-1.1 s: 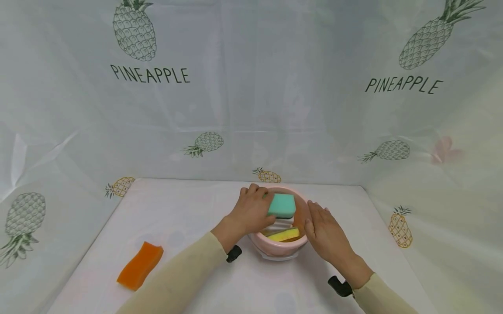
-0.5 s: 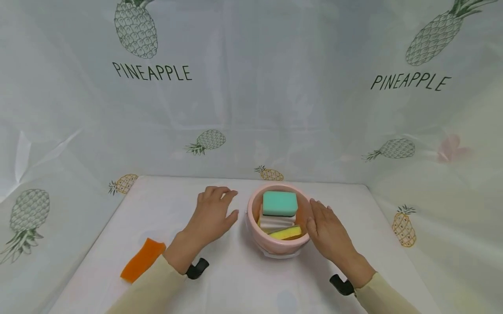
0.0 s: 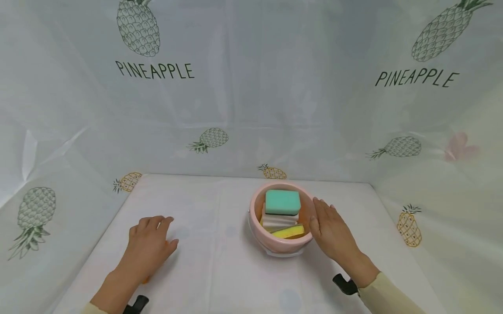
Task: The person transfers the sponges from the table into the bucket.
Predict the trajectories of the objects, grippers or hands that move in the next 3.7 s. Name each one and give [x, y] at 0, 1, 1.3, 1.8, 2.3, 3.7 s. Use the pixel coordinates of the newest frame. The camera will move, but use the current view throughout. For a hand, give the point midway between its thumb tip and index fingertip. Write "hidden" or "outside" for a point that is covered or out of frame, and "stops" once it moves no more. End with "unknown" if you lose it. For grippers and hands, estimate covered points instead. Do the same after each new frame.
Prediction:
orange sponge: [146, 257] [146, 253] [152, 243] [170, 228] [209, 204] [287, 225]
left hand: [173, 234] [132, 270] [137, 254] [158, 234] [199, 210] [280, 225]

